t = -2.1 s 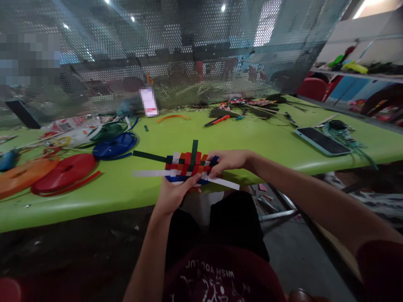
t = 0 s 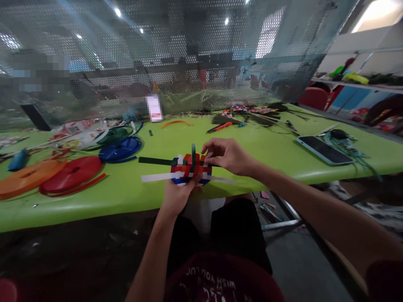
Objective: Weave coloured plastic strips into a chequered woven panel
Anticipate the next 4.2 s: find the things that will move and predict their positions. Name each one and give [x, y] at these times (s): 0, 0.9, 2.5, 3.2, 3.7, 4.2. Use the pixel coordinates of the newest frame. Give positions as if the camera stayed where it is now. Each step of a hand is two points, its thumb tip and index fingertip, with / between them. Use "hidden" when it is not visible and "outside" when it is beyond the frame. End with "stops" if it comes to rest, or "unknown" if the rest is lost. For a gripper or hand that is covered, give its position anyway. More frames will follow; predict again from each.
multicoloured woven strip panel: [191, 169] [192, 170] [199, 173] [201, 175] [202, 176] [195, 173]
left hand: [204, 174]/[199, 169] [204, 174]/[200, 174] [188, 167]/[190, 179] [190, 169]/[194, 185] [191, 169]/[188, 189] [181, 168]/[189, 186]
right hand: [203, 163]/[203, 154] [180, 171]/[175, 175] [181, 172]/[179, 175] [183, 168]/[179, 173] [184, 168]/[181, 171] [196, 136]/[197, 131]

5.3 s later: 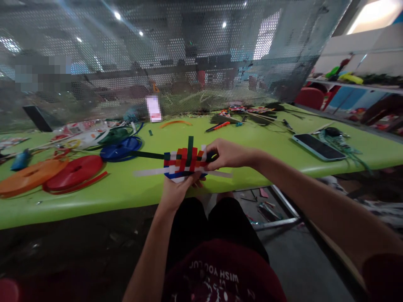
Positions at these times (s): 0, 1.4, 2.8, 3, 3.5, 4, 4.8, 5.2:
left hand: [202, 172]/[200, 174] [194, 173]/[189, 171] [191, 174]/[190, 176] [191, 176]/[189, 182] [191, 170]/[189, 173] [192, 170]/[186, 175] [181, 163]/[184, 177] [183, 161]/[184, 176]
right hand: [205, 171]/[203, 171] [180, 155]/[180, 153] [176, 160]/[180, 162] [176, 160]/[179, 162] [174, 158]/[176, 158] [179, 156]/[177, 153] [181, 154]/[182, 151] [179, 155]/[181, 151]

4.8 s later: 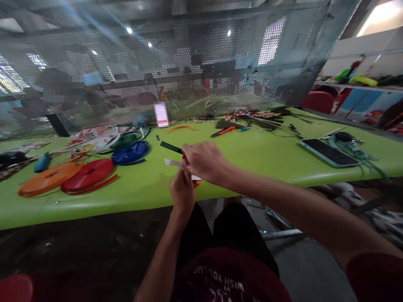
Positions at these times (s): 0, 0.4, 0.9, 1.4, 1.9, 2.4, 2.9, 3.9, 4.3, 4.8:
left hand: [188, 167]/[190, 180] [190, 165]/[190, 179] [186, 162]/[191, 172] [192, 166]/[190, 174] [192, 166]/[190, 176] [190, 164]/[190, 169] [192, 165]/[192, 170] [190, 165]/[190, 172] stops
right hand: [188, 158]/[188, 155] [186, 159]/[188, 155] [199, 162]/[198, 158] [197, 162]/[196, 159] [196, 162]/[195, 161] [196, 162]/[194, 153] [194, 157]/[190, 147] [190, 160]/[188, 156] [194, 162]/[191, 154] [196, 162]/[192, 155]

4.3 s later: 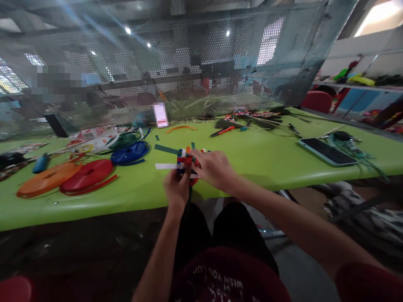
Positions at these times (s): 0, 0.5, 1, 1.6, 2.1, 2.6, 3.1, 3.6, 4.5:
left hand: [191, 166]/[189, 174] [192, 166]/[190, 173] [190, 165]/[191, 170] [189, 169]/[189, 176] [187, 171]/[187, 178] [187, 166]/[188, 175] [183, 165]/[186, 180] [182, 166]/[185, 180] [187, 163]/[188, 164]
right hand: [194, 161]/[190, 154] [195, 162]/[192, 155] [193, 163]/[192, 160] [185, 162]/[186, 163] [179, 159]/[182, 159] [181, 158]/[183, 158] [181, 158]/[183, 158] [180, 158]/[183, 157] [192, 160]/[188, 154]

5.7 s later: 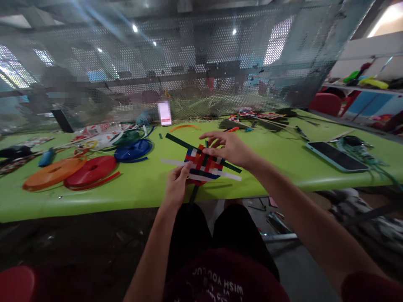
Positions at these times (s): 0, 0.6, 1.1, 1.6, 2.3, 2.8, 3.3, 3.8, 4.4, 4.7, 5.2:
multicoloured woven strip panel: [204, 164] [208, 161] [197, 152] [196, 152] [191, 152] [195, 151] [197, 149] [199, 148] [202, 147] [203, 147] [199, 154]
left hand: [192, 163]/[196, 167] [207, 177]/[205, 172] [198, 167]/[194, 169] [197, 166]/[192, 163] [196, 165]/[195, 165] [195, 163]/[195, 167] [205, 173]/[199, 168] [200, 170]/[197, 169] [200, 167]/[196, 175] [200, 167]/[197, 173] [187, 164]/[187, 161]
right hand: [202, 152]/[199, 144] [204, 144]/[202, 144] [210, 169]/[210, 169] [203, 165]/[205, 168] [202, 161]/[204, 165] [203, 162]/[207, 168] [207, 159]/[210, 166] [203, 161]/[207, 169] [206, 160]/[208, 169] [206, 161]/[208, 168] [207, 166]/[208, 173]

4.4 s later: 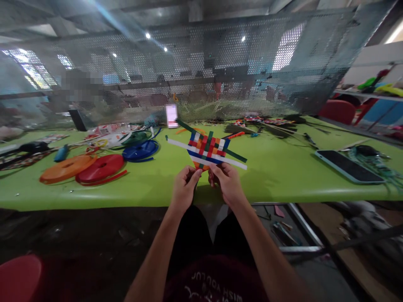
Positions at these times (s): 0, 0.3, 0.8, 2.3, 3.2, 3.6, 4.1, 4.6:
multicoloured woven strip panel: [207, 150] [208, 150] [204, 157] [204, 167] [203, 172] [203, 172] [206, 170] [210, 175]
left hand: [204, 169]/[200, 178] [204, 169]/[201, 176] [192, 166]/[192, 163] [183, 166]/[178, 160] [172, 172]/[170, 176] [172, 175]/[171, 179] [158, 169]/[161, 168] [217, 201]/[213, 184]
right hand: [210, 163]/[212, 172] [210, 163]/[212, 171] [211, 169]/[212, 176] [222, 165]/[224, 168] [219, 167]/[220, 168] [219, 167]/[220, 169] [221, 162]/[222, 165] [233, 179]/[235, 184]

